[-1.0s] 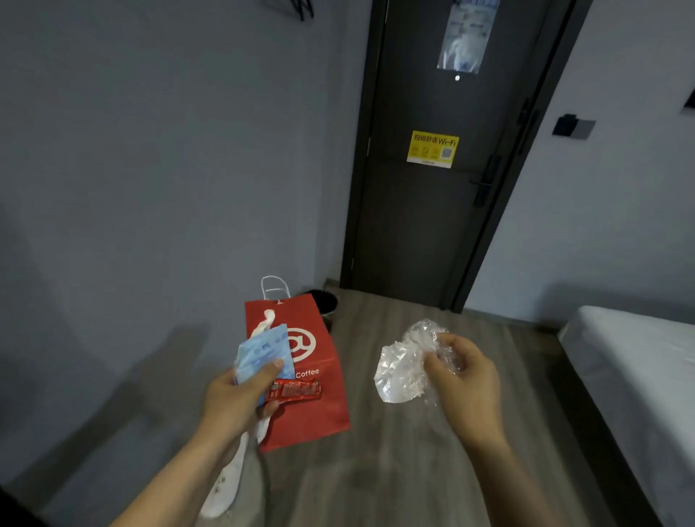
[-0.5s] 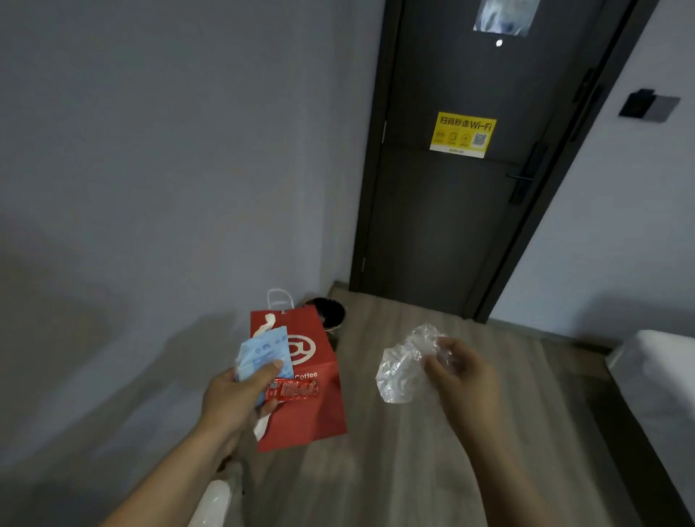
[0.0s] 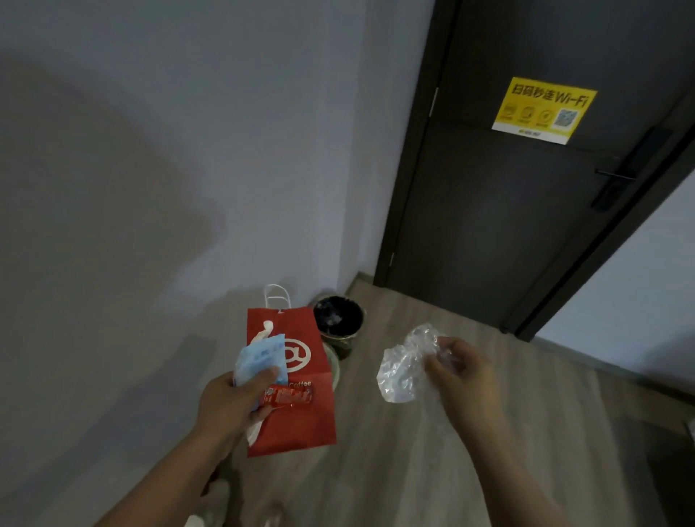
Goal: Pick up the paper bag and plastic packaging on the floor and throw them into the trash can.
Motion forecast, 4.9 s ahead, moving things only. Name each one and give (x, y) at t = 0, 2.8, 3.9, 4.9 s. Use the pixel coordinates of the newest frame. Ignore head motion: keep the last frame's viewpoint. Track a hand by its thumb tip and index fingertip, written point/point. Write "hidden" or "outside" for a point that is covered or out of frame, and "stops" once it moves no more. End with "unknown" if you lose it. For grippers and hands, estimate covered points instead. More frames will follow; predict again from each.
red paper bag with small wrappers: (291, 380) (304, 368) (301, 382) (294, 382)
clear plastic packaging: (408, 365) (337, 341) (318, 366) (307, 366)
left hand: (277, 366)/(266, 369) (308, 358)/(301, 360) (292, 376)/(281, 380) (287, 367)/(281, 368)
right hand: (426, 358)/(427, 342) (345, 338)/(340, 334) (323, 361)/(323, 360) (309, 362)/(316, 357)

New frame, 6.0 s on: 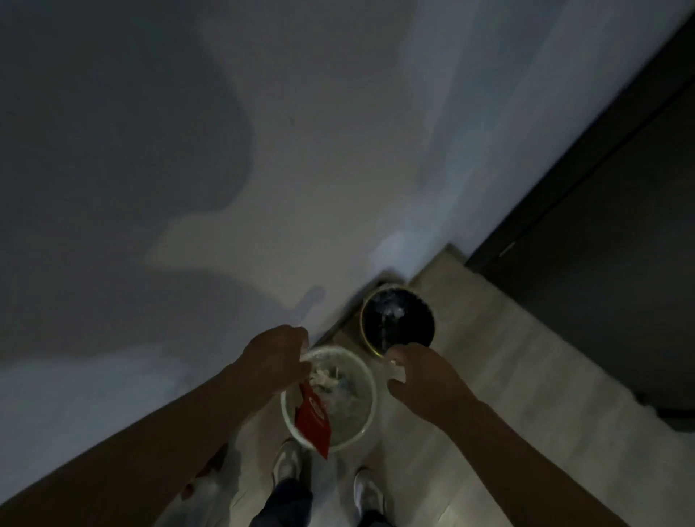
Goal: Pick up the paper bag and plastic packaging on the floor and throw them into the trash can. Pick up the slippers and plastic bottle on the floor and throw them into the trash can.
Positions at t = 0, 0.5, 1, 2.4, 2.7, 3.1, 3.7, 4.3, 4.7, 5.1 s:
left hand: (315, 359)/(307, 340) (163, 378)/(127, 295) unknown
right hand: (385, 376)/(383, 350) (338, 313)/(286, 244) unknown

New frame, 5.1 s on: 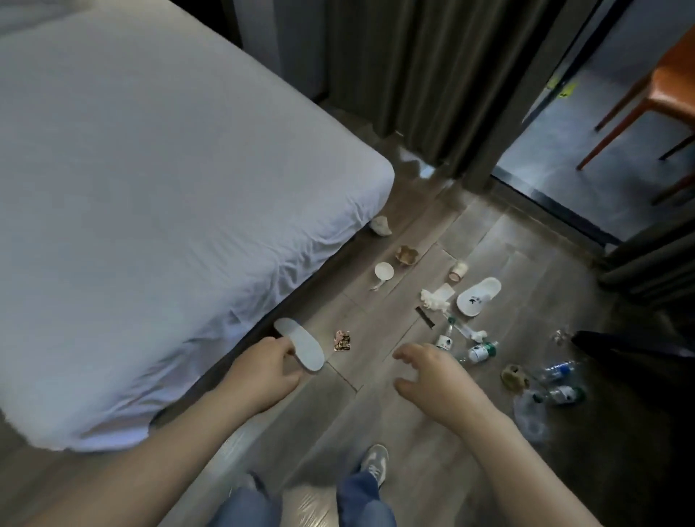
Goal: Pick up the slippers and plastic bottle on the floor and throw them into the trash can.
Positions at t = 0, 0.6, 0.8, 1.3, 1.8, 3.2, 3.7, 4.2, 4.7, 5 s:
white slipper: (301, 343) (301, 343) (301, 343) (301, 343) (301, 343) (301, 343) (301, 343) (294, 352) (312, 350) (352, 351)
crumpled white tissue: (266, 375) (266, 375) (266, 375) (268, 372) (291, 384) (342, 339) (319, 337) hidden hidden hidden
dark snack wrapper: (343, 340) (343, 340) (343, 340) (343, 340) (343, 340) (337, 352) (316, 353) (300, 348) (314, 344) (354, 345)
left hand: (300, 365)/(295, 352) (289, 368)/(283, 362) (286, 374)/(280, 364) (280, 383)/(268, 367) (294, 389)/(292, 382) (343, 352)/(341, 337) (321, 346)/(321, 336) (310, 356)/(292, 335) (320, 355)/(313, 335) (358, 356)/(356, 335)
right hand: (395, 378)/(391, 351) (347, 360)/(342, 346) (330, 363)/(326, 351) (319, 377)/(313, 367) (340, 374)/(336, 362) (362, 368)/(361, 356) (358, 368)/(358, 357) (355, 370)/(355, 358) (370, 366)/(370, 355) (396, 363)/(400, 353)

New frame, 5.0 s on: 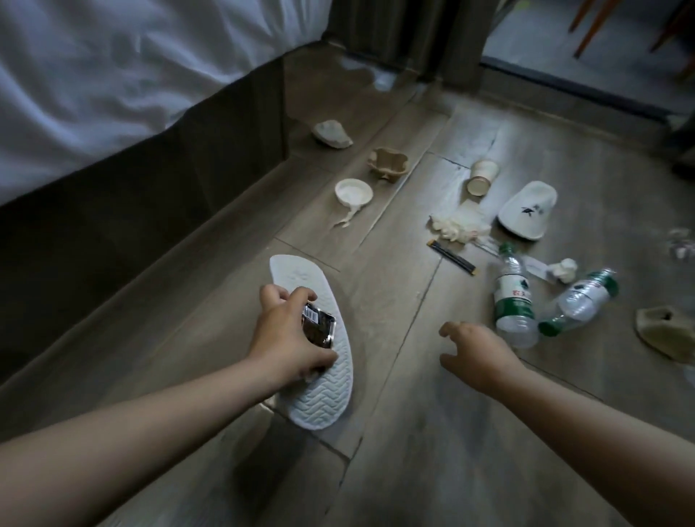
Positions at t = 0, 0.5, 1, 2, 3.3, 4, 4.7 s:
white slipper: (315, 342) (374, 323) (378, 325) hidden hidden hidden hidden
dark snack wrapper: (317, 326) (369, 314) (371, 318) hidden hidden hidden hidden
green-label plastic bottle: (514, 299) (515, 299) (501, 292) outside hidden hidden hidden
left hand: (333, 352)/(317, 298) (387, 340)/(370, 281) (389, 333)/(372, 284) unknown
right hand: (438, 352)/(438, 327) (505, 327)/(535, 319) (472, 317)/(517, 299) unknown

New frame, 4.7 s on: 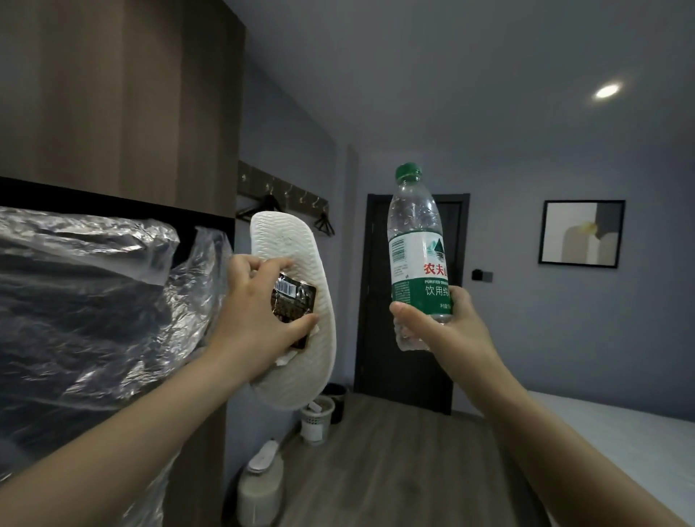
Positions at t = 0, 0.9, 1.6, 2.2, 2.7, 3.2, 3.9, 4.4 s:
white slipper: (295, 313) (321, 288) (337, 288) (349, 291) (346, 298) (332, 309) (331, 337) (327, 368)
crumpled white tissue: (286, 356) (317, 306) (335, 299) (348, 299) (347, 304) (334, 312) hidden hidden
dark snack wrapper: (293, 300) (321, 283) (337, 285) (350, 288) (347, 295) (333, 305) (332, 333) (327, 363)
green-label plastic bottle: (419, 263) (375, 272) (373, 278) (376, 282) (369, 290) (353, 302) (345, 329) (342, 354)
left hand: (317, 316)/(294, 257) (331, 290)/(322, 266) (343, 289)/(338, 274) (355, 291)/(350, 279) (351, 298)/(346, 289) (337, 307)/(331, 300) (336, 332)/(327, 331) (330, 363)/(322, 363)
right hand: (397, 305)/(426, 285) (362, 287)/(380, 281) (365, 287)/(375, 284) (371, 288)/(378, 286) (366, 293)/(370, 293) (350, 304)/(354, 305) (345, 330)/(348, 332) (342, 355)/(347, 358)

